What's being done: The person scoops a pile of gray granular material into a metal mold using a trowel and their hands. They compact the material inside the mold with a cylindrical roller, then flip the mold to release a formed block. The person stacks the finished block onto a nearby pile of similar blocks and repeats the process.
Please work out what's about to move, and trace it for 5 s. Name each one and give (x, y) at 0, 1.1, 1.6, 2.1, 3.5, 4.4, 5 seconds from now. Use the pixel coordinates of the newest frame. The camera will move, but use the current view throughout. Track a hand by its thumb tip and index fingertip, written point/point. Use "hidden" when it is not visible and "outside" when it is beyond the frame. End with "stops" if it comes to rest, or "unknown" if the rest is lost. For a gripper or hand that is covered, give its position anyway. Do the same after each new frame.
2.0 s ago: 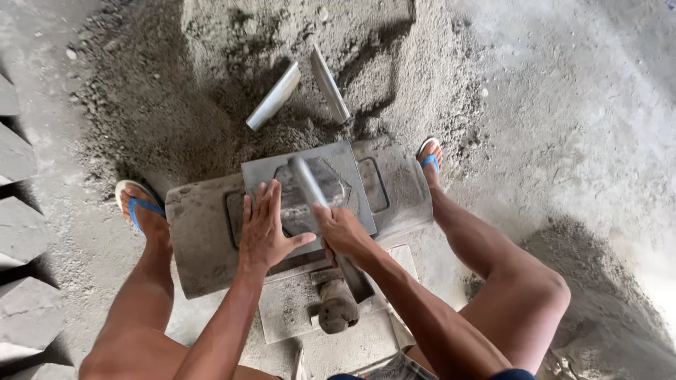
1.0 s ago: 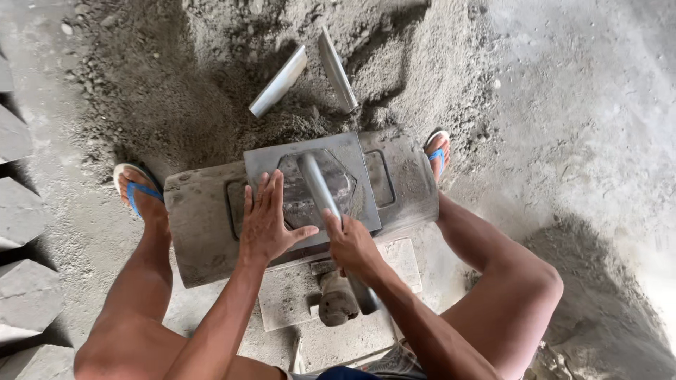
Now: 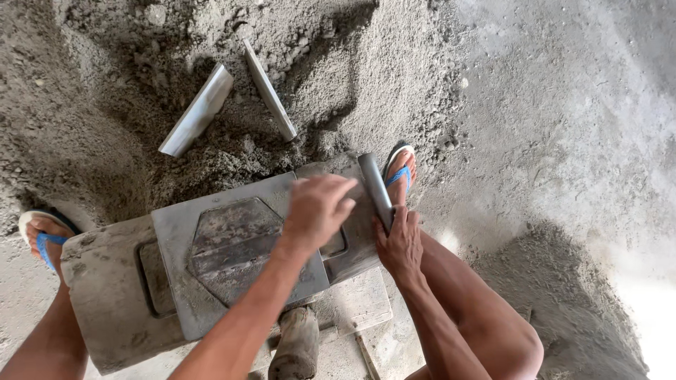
square metal mold with handles: (239, 253) (241, 246) outside (285, 366) (284, 348) stops
hexagonal metal press lid: (239, 251) (239, 251) outside outside outside outside outside
left hand: (348, 201)/(354, 181) (117, 242)/(130, 248) outside (178, 373)/(210, 340) outside/(225, 357) outside outside
right hand: (376, 218)/(392, 217) (299, 186)/(301, 184) (370, 323)/(366, 318) (331, 304)/(329, 295) (292, 335)/(291, 311) outside outside

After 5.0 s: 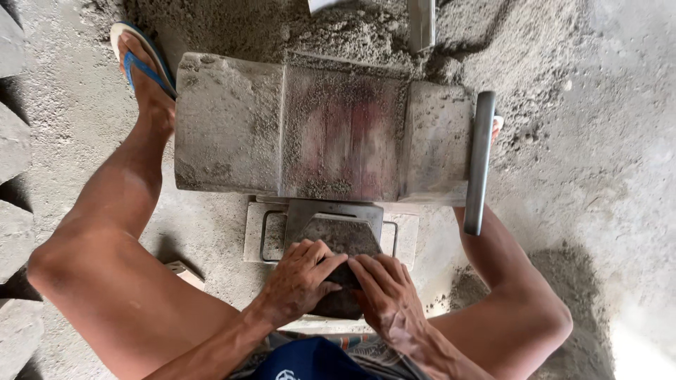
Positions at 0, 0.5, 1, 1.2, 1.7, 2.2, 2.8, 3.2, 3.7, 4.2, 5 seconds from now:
hexagonal metal press lid: (338, 272) (216, 131) (212, 121) (205, 118) (205, 118) (205, 118) hidden hidden hidden hidden hidden
hexagonal concrete block: (340, 220) (340, 220) (340, 220) (340, 220) (342, 266) (303, 148) hidden hidden hidden hidden outside
left hand: (345, 293)/(344, 254) (229, 129)/(203, 110) (210, 145)/(193, 132) (231, 211)/(263, 209) (266, 224)/(312, 224) (132, 88)/(233, 96) unknown
right hand: (350, 288)/(351, 262) (222, 105)/(201, 95) (291, 131)/(266, 103) (433, 217)/(428, 200) (401, 231)/(370, 230) (398, 91)/(342, 103) unknown

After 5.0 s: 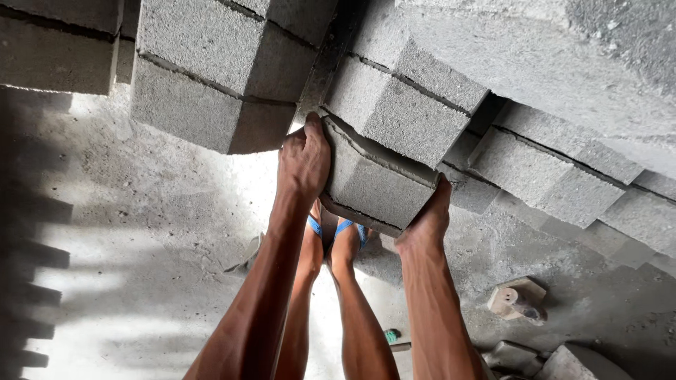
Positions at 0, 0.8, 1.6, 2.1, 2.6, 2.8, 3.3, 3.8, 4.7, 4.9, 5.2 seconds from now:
hexagonal concrete block: (377, 182) (372, 179) (369, 180) (370, 173) (371, 171) (369, 169) (365, 166) (365, 166) hidden hidden hidden
black hexagonal base plate: (359, 220) (357, 216) (354, 216) (357, 213) (356, 213) (355, 211) (349, 208) (366, 332) outside outside outside
left hand: (309, 116)/(326, 148) (309, 114)/(325, 136) (307, 117)/(322, 137) (306, 113)/(325, 137) (310, 117)/(325, 140) (310, 116)/(324, 139) (292, 166)/(300, 164) (280, 342)/(304, 292) outside outside outside
right hand: (431, 163)/(417, 165) (424, 158)/(425, 168) (423, 159)/(424, 162) (426, 158)/(417, 161) (434, 146)/(432, 165) (433, 149)/(426, 159) (409, 206)/(402, 192) (449, 351)/(433, 313) outside outside outside

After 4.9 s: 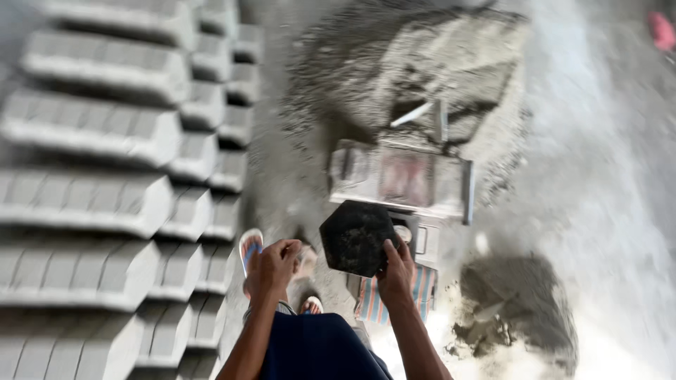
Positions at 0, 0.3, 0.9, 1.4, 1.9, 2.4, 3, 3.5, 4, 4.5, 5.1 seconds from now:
square metal mold with handles: (399, 237) (399, 237) (399, 237) (399, 237) (399, 237) (399, 237) (389, 248) (415, 211) (408, 180) (405, 181) (402, 186)
black hexagonal base plate: (358, 239) (398, 191) (518, 163) (405, 183) stops
metal scraper blade: (412, 115) (412, 115) (412, 115) (412, 115) (412, 115) (412, 115) (412, 115) (412, 115) (412, 115) (412, 115) (415, 99)
metal scraper blade: (440, 121) (440, 121) (440, 121) (440, 121) (440, 121) (440, 121) (440, 121) (440, 121) (440, 121) (440, 121) (454, 119)
left hand: (297, 250)/(298, 246) (328, 156)/(328, 159) (426, 135)/(422, 143) (399, 174)/(388, 171) (397, 178)/(387, 177) (386, 222)/(384, 221) (355, 239)/(352, 239) (377, 195)/(373, 196) (375, 162)/(377, 159) (375, 155)/(377, 153) (411, 105)/(410, 102)
right hand: (387, 244)/(393, 236) (422, 187)/(431, 188) (537, 152)/(543, 160) (436, 182)/(438, 178) (432, 190)/(434, 188) (432, 231)/(429, 231) (427, 239)/(426, 242) (460, 202)/(453, 206) (451, 174)/(446, 179) (448, 171)/(446, 176) (457, 121)/(455, 123)

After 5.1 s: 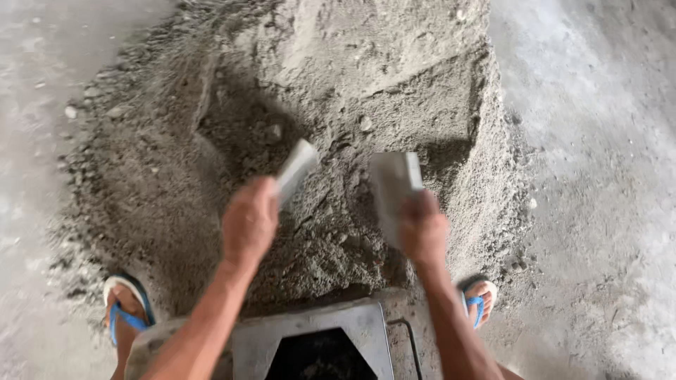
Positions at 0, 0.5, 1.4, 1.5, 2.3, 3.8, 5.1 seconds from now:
metal scraper blade: (287, 182) (250, 215) (248, 244) (251, 282) (274, 343) (210, 313) (279, 338)
metal scraper blade: (396, 198) (377, 228) (381, 220) (389, 245) (347, 359) (293, 283) outside
left hand: (279, 200)/(279, 192) (245, 237)/(245, 227) (255, 281)/(240, 255) (255, 319)/(239, 288) outside/(260, 368) (213, 362)/(203, 336) outside/(277, 356)
right hand: (401, 208)/(400, 210) (381, 227)/(388, 238) (374, 245)/(379, 235) (385, 275)/(388, 258) outside (296, 307)/(298, 298) outside

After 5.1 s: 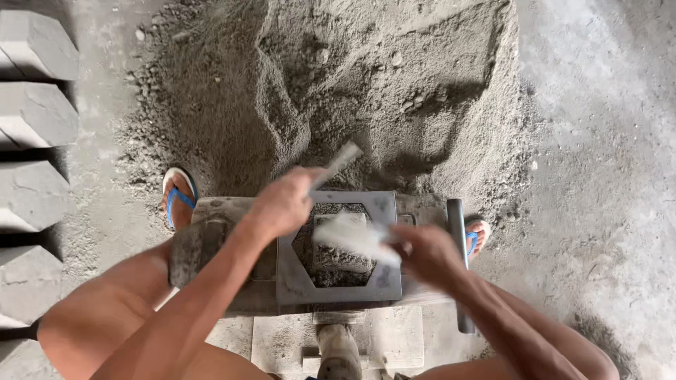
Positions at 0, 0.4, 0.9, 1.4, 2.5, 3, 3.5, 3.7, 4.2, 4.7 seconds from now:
metal scraper blade: (323, 175) (293, 191) (312, 192) (283, 157) (324, 134) stops
metal scraper blade: (359, 239) (347, 212) (373, 279) (455, 248) (387, 122) stops
hexagonal wooden tamper: hidden hidden hidden hidden hidden outside outside outside (98, 309) (359, 237)
left hand: (304, 202)/(322, 184) (289, 220)/(283, 197) (303, 219)/(309, 199) (274, 176)/(281, 157) (257, 217)/(259, 220) (81, 250)/(93, 240) outside outside (161, 275)/(137, 227) (403, 246)/(375, 211)
right hand: (382, 245)/(379, 241) (375, 211)/(356, 212) (405, 280)/(389, 269) (451, 256)/(454, 268) (411, 244)/(416, 246) (300, 198)/(312, 198) outside (76, 367)/(90, 367) (293, 262)/(293, 215) (446, 248)/(463, 238)

